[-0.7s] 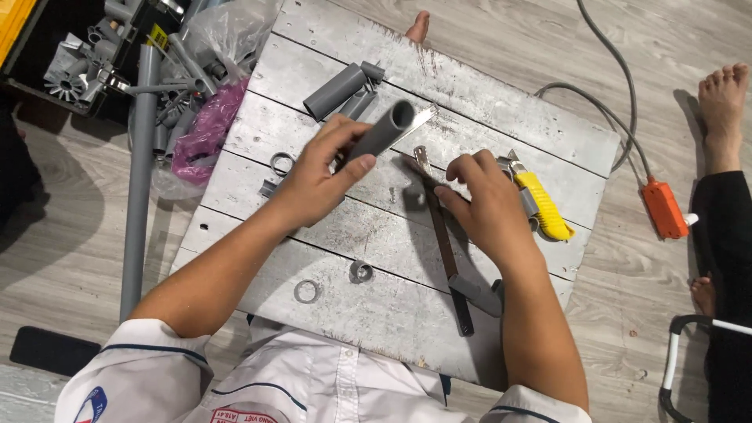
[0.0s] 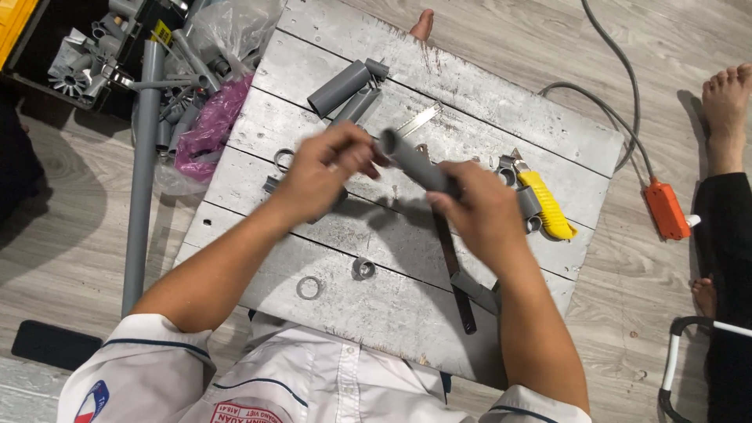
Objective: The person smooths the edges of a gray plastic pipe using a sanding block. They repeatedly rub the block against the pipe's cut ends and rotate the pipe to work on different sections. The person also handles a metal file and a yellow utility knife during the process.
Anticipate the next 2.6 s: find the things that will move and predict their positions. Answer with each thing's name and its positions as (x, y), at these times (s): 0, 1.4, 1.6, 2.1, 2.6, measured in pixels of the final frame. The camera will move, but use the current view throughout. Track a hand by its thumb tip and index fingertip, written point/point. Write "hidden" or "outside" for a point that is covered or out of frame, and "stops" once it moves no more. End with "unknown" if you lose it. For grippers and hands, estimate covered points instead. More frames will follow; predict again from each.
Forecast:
wide gray plastic pipe: (419, 166) (446, 183) (437, 202) (455, 191) (465, 188)
short narrow gray pipe piece: (348, 109) (379, 171) (380, 185) (355, 148) (355, 159)
left hand: (369, 153)/(374, 146) (379, 176)/(393, 156) (386, 187)/(397, 172) (361, 160)/(358, 131) (351, 193)/(347, 168)
right hand: (425, 196)/(440, 168) (430, 197)/(438, 168) (423, 213)/(423, 182) (448, 206)/(454, 170) (444, 198)/(466, 169)

